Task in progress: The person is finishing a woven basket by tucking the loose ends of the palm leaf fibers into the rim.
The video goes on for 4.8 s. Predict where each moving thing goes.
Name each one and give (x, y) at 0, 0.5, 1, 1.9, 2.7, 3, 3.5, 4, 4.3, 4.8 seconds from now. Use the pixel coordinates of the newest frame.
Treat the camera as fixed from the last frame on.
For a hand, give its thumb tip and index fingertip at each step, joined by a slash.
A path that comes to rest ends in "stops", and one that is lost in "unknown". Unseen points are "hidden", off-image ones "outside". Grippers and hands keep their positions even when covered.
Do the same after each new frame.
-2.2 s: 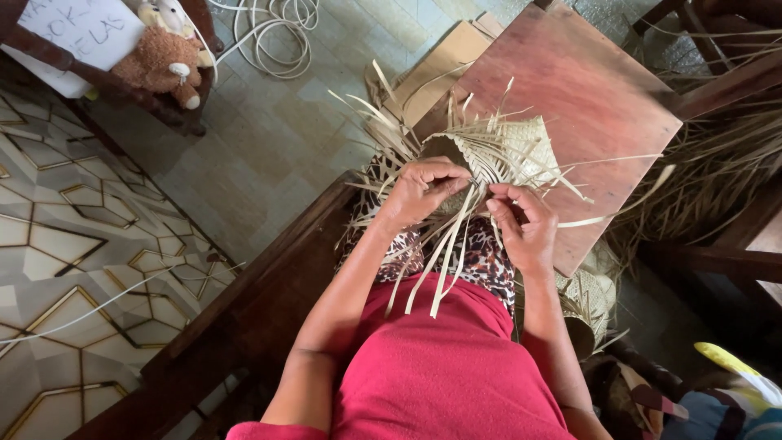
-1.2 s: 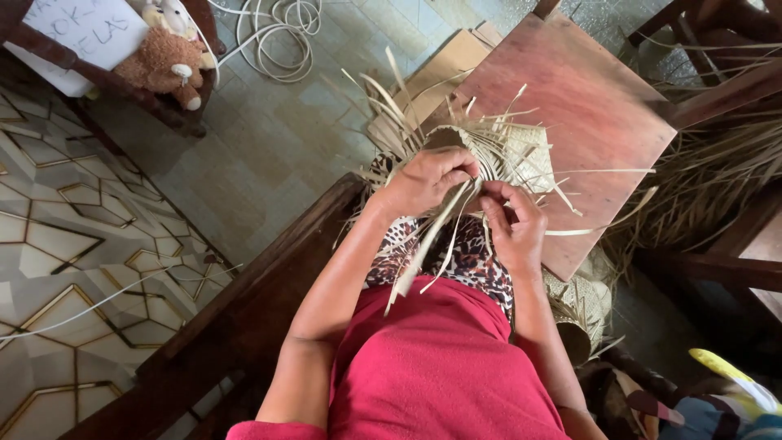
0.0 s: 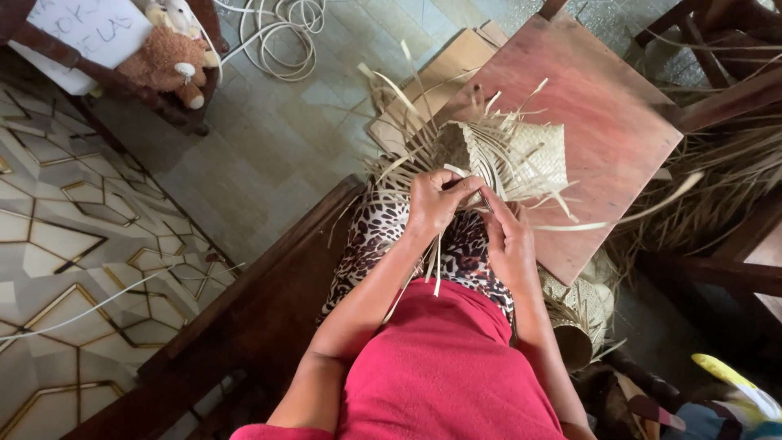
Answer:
left hand: (477, 180)/(469, 184) (464, 173)/(457, 171) (460, 169)/(450, 158) (466, 162)/(461, 161) (480, 167)/(478, 169) (478, 176)/(481, 177) (478, 175)/(482, 178) (485, 175)/(486, 181) (484, 186)/(490, 186) (485, 188)/(493, 189)
right hand: (489, 218)/(483, 187) (496, 227)/(490, 201) (505, 242)/(497, 219) (488, 209)/(485, 197) (494, 200)/(491, 188) (490, 198)/(492, 194) (497, 217)/(493, 198) (498, 219)/(494, 199) (497, 211)/(502, 195) (496, 212)/(499, 197)

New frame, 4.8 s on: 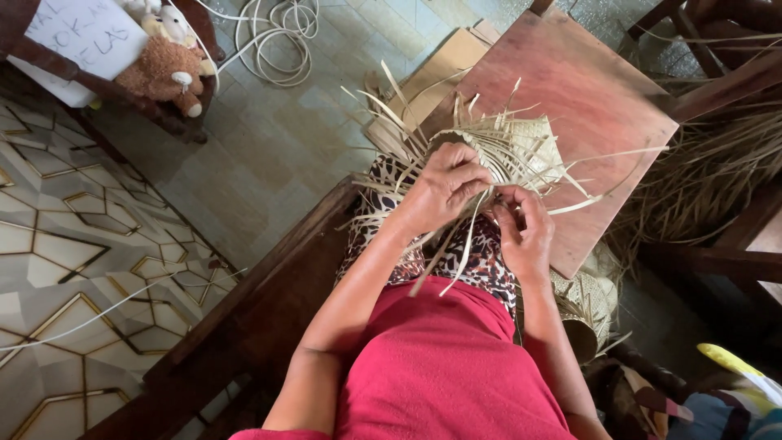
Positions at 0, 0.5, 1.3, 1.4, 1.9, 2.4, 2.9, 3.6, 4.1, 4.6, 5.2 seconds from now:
left hand: (483, 182)/(492, 182) (468, 184)/(481, 180) (469, 176)/(473, 176) (469, 176)/(474, 176) (470, 178)/(474, 178) (468, 177)/(473, 171) (472, 181)/(474, 173) (475, 187)/(472, 183) (492, 197)/(489, 188) (460, 176)/(433, 180) (481, 169)/(476, 179)
right hand: (496, 205)/(498, 190) (495, 204)/(497, 190) (495, 206)/(497, 191) (494, 206)/(496, 191) (492, 206)/(494, 193) (489, 206)/(491, 193) (489, 208)/(492, 194) (492, 208)/(493, 193) (482, 210)/(488, 197) (476, 201)/(479, 183) (482, 204)/(480, 190)

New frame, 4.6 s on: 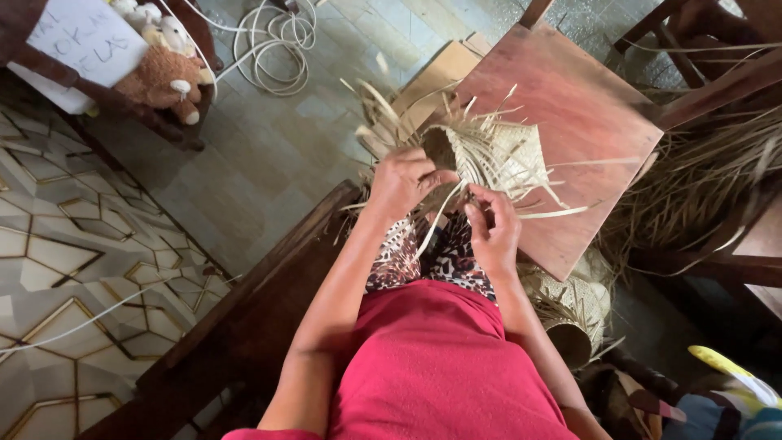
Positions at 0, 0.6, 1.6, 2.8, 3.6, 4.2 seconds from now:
woven palm leaf basket: (486, 161) (492, 157) (500, 156) (484, 143) (486, 143) (493, 150)
left hand: (454, 178)/(428, 183) (474, 172)/(470, 182) (466, 173)/(459, 181) (442, 158)/(441, 157) (455, 167)/(441, 189) (466, 168)/(452, 189)
right hand: (471, 204)/(473, 186) (477, 207)/(474, 193) (482, 222)/(473, 188) (513, 246)/(510, 226) (483, 203)/(476, 187) (482, 198)/(479, 188)

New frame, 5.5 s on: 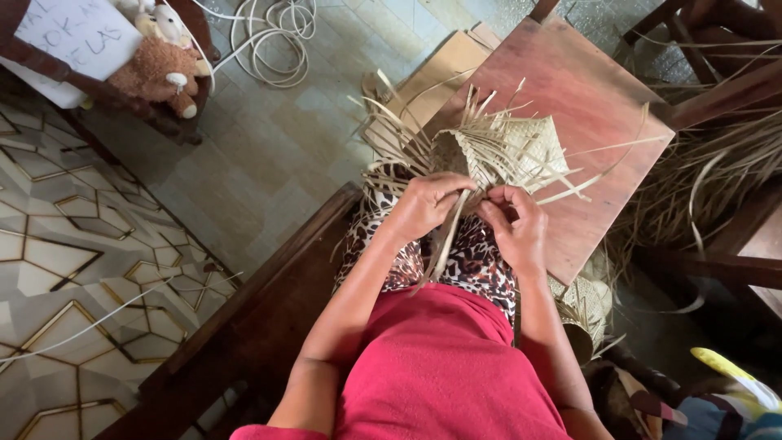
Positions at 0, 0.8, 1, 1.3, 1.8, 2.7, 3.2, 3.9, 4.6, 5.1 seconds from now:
woven palm leaf basket: (501, 159) (502, 159) (502, 159) (501, 159) (500, 159) (496, 161) (495, 158) (492, 157) (488, 146) (487, 146)
left hand: (458, 196)/(480, 184) (472, 200)/(490, 198) (463, 210)/(476, 208) (440, 217)/(459, 215) (449, 192)/(458, 187) (466, 184)/(469, 178) (477, 193)/(474, 193) (457, 186)/(453, 168) (416, 163)/(427, 150) (448, 189)/(455, 186)
right hand: (478, 206)/(486, 198) (482, 204)/(492, 197) (485, 203)/(494, 198) (486, 202)/(496, 197) (486, 199)/(493, 194) (481, 203)/(489, 198) (472, 202)/(480, 197) (473, 200)/(483, 195) (482, 204)/(480, 191) (481, 195)/(478, 178)

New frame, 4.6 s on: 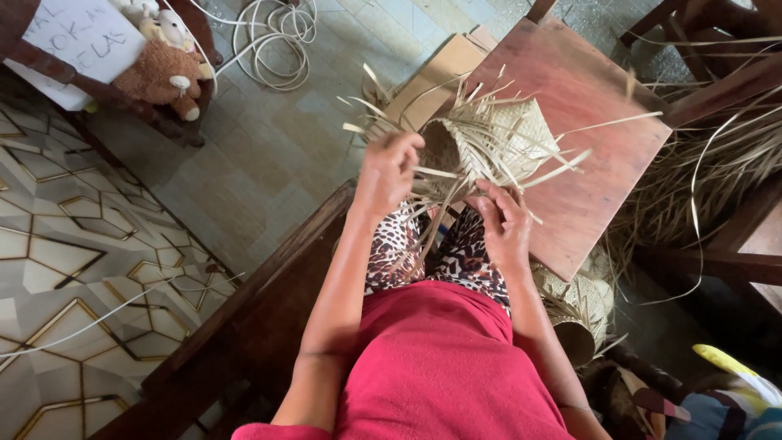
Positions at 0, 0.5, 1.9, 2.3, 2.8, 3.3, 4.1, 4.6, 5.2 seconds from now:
woven palm leaf basket: (486, 143) (485, 142) (506, 167) (506, 168) (497, 162) (494, 156) stops
left hand: (416, 160)/(426, 146) (447, 183)/(454, 181) (469, 172)/(456, 199) (477, 169)/(465, 194) (463, 165)/(457, 192) (463, 166)/(462, 169) (453, 168)/(458, 168) (446, 154)/(452, 163) (463, 167)/(460, 168)
right hand: (481, 200)/(479, 187) (480, 191)/(477, 174) (497, 229)/(490, 193) (483, 207)/(492, 206) (487, 216)/(490, 220) (505, 244)/(506, 248) (507, 234)/(509, 235) (532, 227)/(525, 198) (484, 206)/(477, 196)

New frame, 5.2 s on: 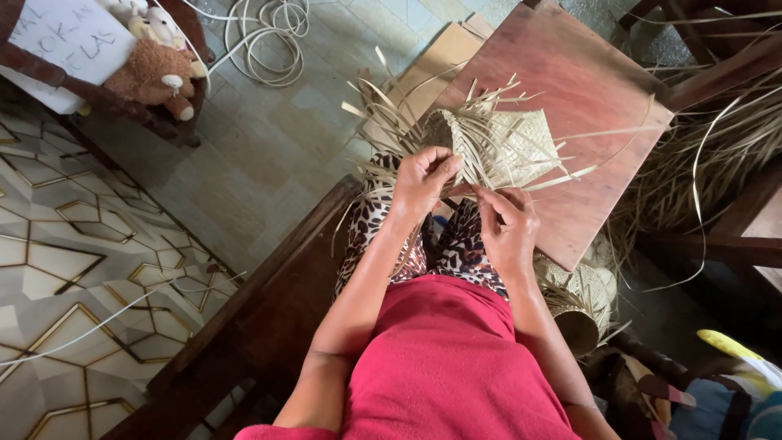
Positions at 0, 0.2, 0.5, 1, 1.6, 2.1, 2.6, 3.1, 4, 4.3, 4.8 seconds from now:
woven palm leaf basket: (492, 148) (495, 149) (502, 159) (500, 157) (499, 155) (499, 155) (497, 154) (495, 154) (493, 153) (489, 150) (504, 166)
left hand: (463, 159)/(460, 160) (469, 158)/(467, 160) (471, 170)/(471, 170) (447, 188)/(464, 159) (472, 182)/(481, 181) (457, 183)/(465, 180) (458, 179)/(462, 176) (465, 176)/(470, 171) (461, 172)/(437, 177) (467, 172)/(454, 206) (479, 170)/(472, 187)

